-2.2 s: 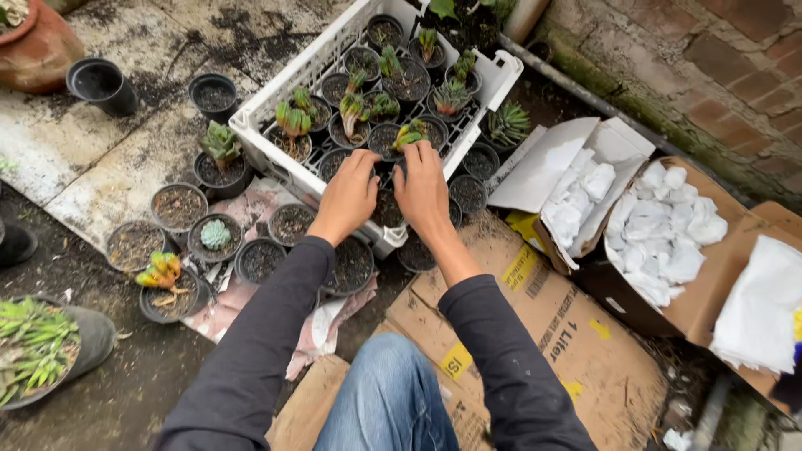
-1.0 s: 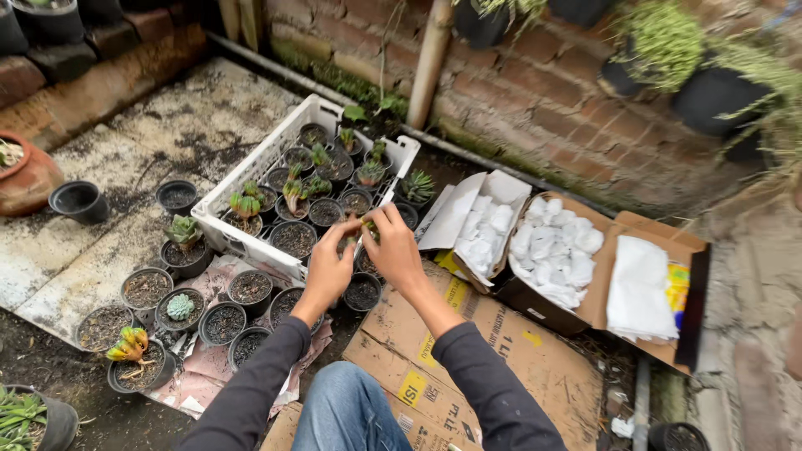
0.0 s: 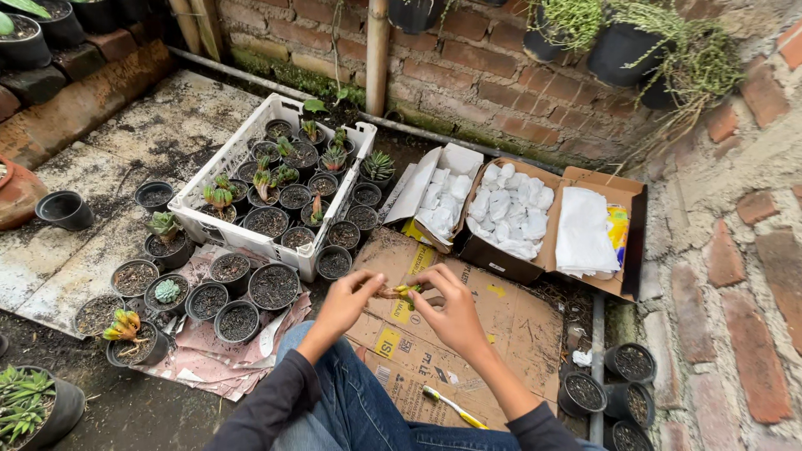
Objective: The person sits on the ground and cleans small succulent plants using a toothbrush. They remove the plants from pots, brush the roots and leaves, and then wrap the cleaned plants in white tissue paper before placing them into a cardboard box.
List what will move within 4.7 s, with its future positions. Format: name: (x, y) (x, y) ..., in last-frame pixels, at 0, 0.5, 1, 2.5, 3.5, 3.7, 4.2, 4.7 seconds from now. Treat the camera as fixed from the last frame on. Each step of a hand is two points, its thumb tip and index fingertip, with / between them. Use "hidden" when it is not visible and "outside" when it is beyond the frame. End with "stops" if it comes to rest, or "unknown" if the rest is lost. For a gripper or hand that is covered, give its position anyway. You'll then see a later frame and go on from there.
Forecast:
yellow-green succulent with bare roots: (401, 293) (409, 286) (400, 271) (426, 272) (501, 362) stops
slender green succulent with brown stem: (316, 209) (318, 207) (317, 185) (329, 178) stops
left hand: (384, 279)/(387, 279) (327, 217)/(309, 213) (312, 195)/(310, 188) (324, 168)/(325, 156) (482, 374)/(489, 359) (485, 375)/(489, 358) (473, 363)/(464, 356) (473, 375)/(465, 368)
right hand: (409, 293)/(407, 285) (417, 289)/(415, 284) (410, 273)/(407, 269) (436, 275)/(435, 271) (511, 361)/(508, 349) (515, 358)/(511, 344) (540, 389)/(536, 369) (529, 380)/(527, 370)

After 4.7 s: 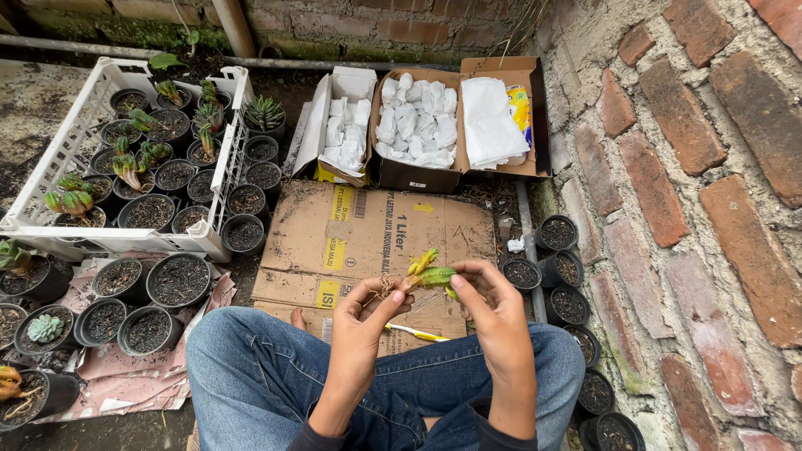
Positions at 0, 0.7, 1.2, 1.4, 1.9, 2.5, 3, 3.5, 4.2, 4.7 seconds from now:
yellow-green succulent with bare roots: (424, 274) (417, 286) (405, 274) (381, 255) (355, 254) (362, 259) (359, 217) (401, 216) (396, 225) (397, 225)
white and yellow toothbrush: (419, 333) (419, 333) (419, 333) (419, 333) (419, 330) (402, 283) (433, 224) (441, 258) (448, 268) (451, 268)
left hand: (400, 295)/(391, 291) (409, 310)/(417, 308) (397, 299)/(405, 302) (374, 276)/(384, 277) (347, 273)/(358, 277) (353, 276)/(363, 281) (355, 244)/(366, 248) (395, 250)/(393, 248) (385, 256)/(383, 262) (384, 258)/(382, 267)
right hand: (453, 281)/(451, 272) (434, 274)/(432, 270) (435, 262)/(429, 250) (431, 286)/(429, 282) (423, 337)/(424, 330) (405, 298)/(409, 291) (435, 236)/(444, 217) (449, 271)/(441, 268) (464, 278)/(461, 277) (468, 278)/(466, 275)

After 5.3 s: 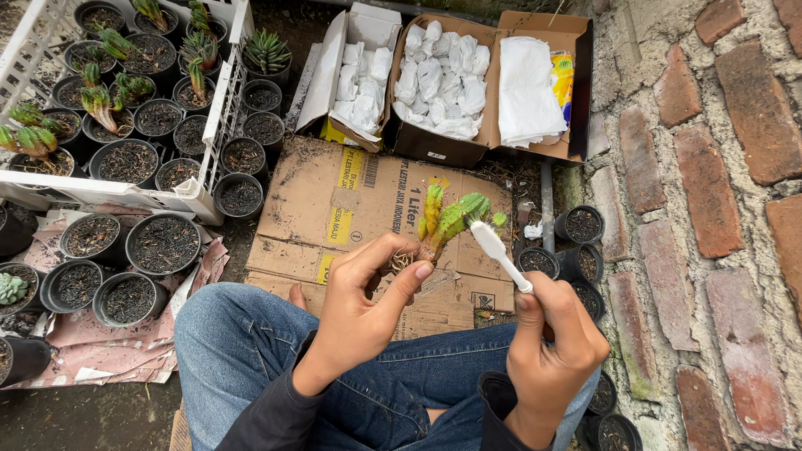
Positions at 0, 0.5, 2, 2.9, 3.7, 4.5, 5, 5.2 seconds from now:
yellow-green succulent with bare roots: (442, 224) (441, 227) (488, 260) (491, 261) (472, 259) (439, 230) (447, 232) (446, 227)
white and yellow toothbrush: (520, 282) (516, 286) (515, 303) (502, 305) (482, 324) (506, 283) (507, 297) (518, 292)
left hand: (426, 264)/(420, 266) (428, 266)/(420, 269) (468, 303)/(460, 304) (468, 304)/(461, 303) (451, 305)/(449, 303) (423, 270)/(419, 282) (424, 272)/(419, 276) (426, 266)/(421, 262)
right hand: (529, 288)/(523, 279) (522, 291)/(520, 284) (488, 298)/(508, 286) (485, 293)/(494, 293) (485, 290)/(487, 282) (525, 287)/(500, 292) (522, 299)/(502, 301) (536, 297)/(512, 298)

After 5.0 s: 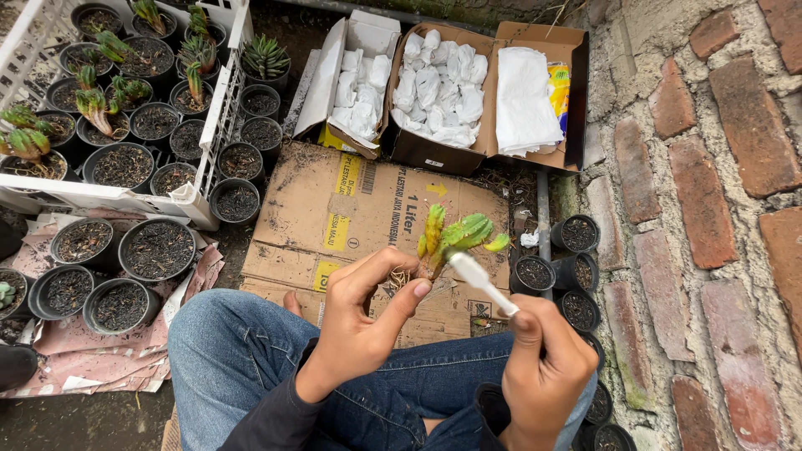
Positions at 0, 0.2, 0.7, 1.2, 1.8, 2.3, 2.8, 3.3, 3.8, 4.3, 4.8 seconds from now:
yellow-green succulent with bare roots: (447, 241) (446, 235) (449, 239) (452, 247) (459, 253) (462, 256) (448, 242) (441, 239) (438, 243) (439, 250) (425, 264)
white and yellow toothbrush: (508, 307) (519, 302) (514, 307) (521, 311) (553, 308) (558, 322) (529, 306) (510, 302) (530, 287) (511, 289) (497, 304)
left hand: (424, 280)/(419, 284) (426, 274)/(421, 270) (427, 276)/(420, 279) (430, 279)/(427, 281) (437, 285)/(429, 293) (440, 288)/(434, 286) (426, 277)/(423, 277) (419, 272)/(415, 277) (422, 275)/(413, 279) (424, 280)/(418, 289) (409, 297)/(410, 298)
right hand: (522, 309)/(501, 310) (536, 306)/(512, 307) (529, 314)/(506, 309) (534, 315)/(518, 307) (567, 314)/(542, 301) (573, 329)/(551, 310) (541, 311)/(524, 300) (522, 305)/(508, 299) (538, 296)/(524, 287) (526, 296)/(512, 292) (514, 309)/(502, 314)

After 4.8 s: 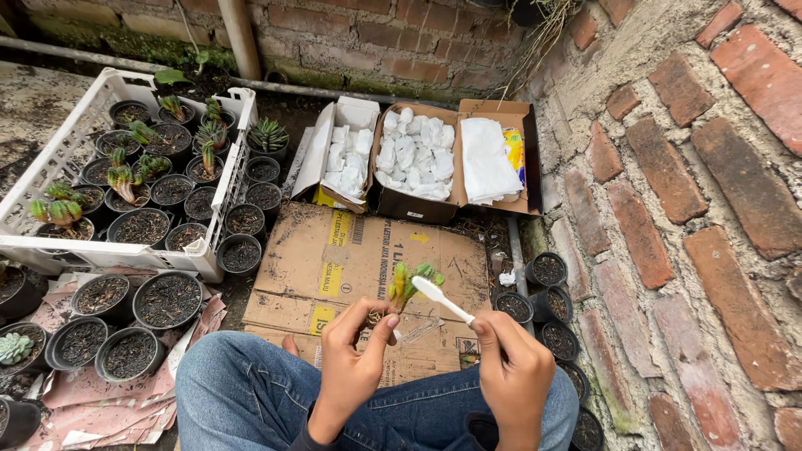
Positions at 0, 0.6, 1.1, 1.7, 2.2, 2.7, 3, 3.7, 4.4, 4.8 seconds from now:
yellow-green succulent with bare roots: (405, 288) (385, 282) (413, 244) (403, 281) (404, 281) (409, 288) stops
white and yellow toothbrush: (467, 318) (466, 311) (468, 280) (471, 300) (481, 302) (479, 308) (484, 315) (488, 325) (490, 312) (476, 317)
left hand: (393, 317)/(394, 318) (379, 306)/(380, 314) (407, 268)/(409, 276) (397, 308)/(402, 312) (397, 307)/(402, 313) (399, 313)/(400, 315) stops
right hand: (481, 319)/(473, 328) (475, 317)/(463, 324) (472, 284)/(458, 289) (479, 304)/(469, 303) (491, 305)/(483, 309) (488, 314)/(481, 317) (491, 320)/(482, 320) (497, 329)/(482, 336) (502, 317)/(491, 326) (488, 320)/(478, 325)

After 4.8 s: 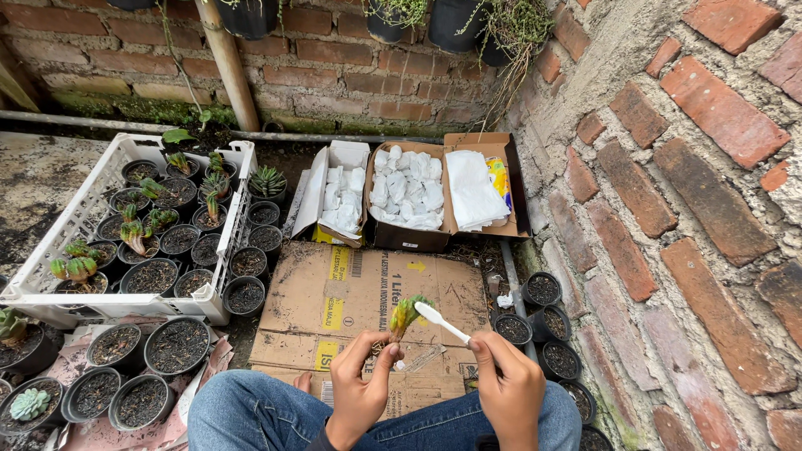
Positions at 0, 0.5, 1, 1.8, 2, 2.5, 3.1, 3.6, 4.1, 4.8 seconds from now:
white and yellow toothbrush: (466, 338) (453, 348) (465, 339) (440, 347) (474, 335) (478, 336) (481, 345) (477, 339) (444, 338) (465, 330)
left hand: (392, 345)/(394, 343) (385, 340)/(389, 346) (388, 341)/(392, 351) (379, 337)/(390, 349) (379, 337)/(390, 349) (382, 340)/(390, 354) (383, 339)/(389, 346) (382, 336)/(394, 349) (383, 336)/(396, 351) (393, 349)/(397, 369)
right hand: (477, 340)/(470, 346) (451, 354)/(448, 358) (463, 345)/(462, 341) (439, 352)/(440, 353) (469, 340)/(473, 337) (474, 342)/(471, 344) (478, 351)/(472, 356) (475, 344)/(471, 339) (441, 344)/(439, 341) (461, 335)/(459, 330)

